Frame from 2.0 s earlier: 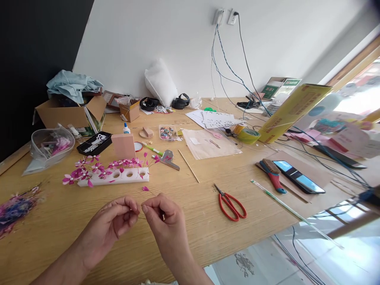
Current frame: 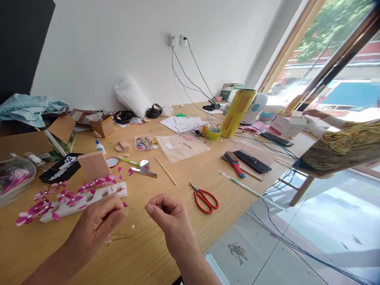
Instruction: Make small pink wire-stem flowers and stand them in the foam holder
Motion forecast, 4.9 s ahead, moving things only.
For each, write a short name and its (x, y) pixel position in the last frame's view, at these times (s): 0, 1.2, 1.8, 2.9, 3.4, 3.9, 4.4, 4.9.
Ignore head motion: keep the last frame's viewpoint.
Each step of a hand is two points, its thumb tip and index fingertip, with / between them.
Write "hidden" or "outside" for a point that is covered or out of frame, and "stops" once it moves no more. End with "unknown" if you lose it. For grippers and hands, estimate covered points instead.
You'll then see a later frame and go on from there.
thin gold wire with white bead: (132, 222) (162, 208) (165, 204) (161, 203) (160, 204) (164, 206) (158, 204) (150, 205)
left hand: (125, 208)/(120, 220) (160, 203)/(161, 211) (156, 195)/(151, 208) (157, 203)/(157, 204) (158, 199)/(153, 210) (144, 214)/(145, 213) (142, 198)/(148, 201) (144, 201)/(146, 201)
right hand: (146, 204)/(150, 213) (166, 204)/(169, 209) (168, 203)/(165, 210) (166, 202)/(164, 209) (163, 204)/(161, 209) (168, 203)/(165, 211) (167, 204)/(162, 211) (163, 206)/(158, 213)

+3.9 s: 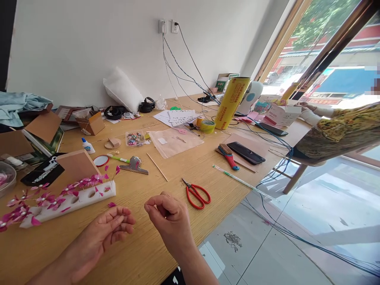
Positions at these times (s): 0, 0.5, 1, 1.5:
thin gold wire with white bead: (145, 207) (140, 205) (129, 208) (121, 211)
left hand: (127, 216)/(129, 214) (123, 199)/(132, 201) (122, 204)/(126, 202) (116, 207)/(120, 210)
right hand: (150, 204)/(146, 212) (149, 205)/(143, 212) (143, 207)/(137, 215) (128, 211)/(123, 225)

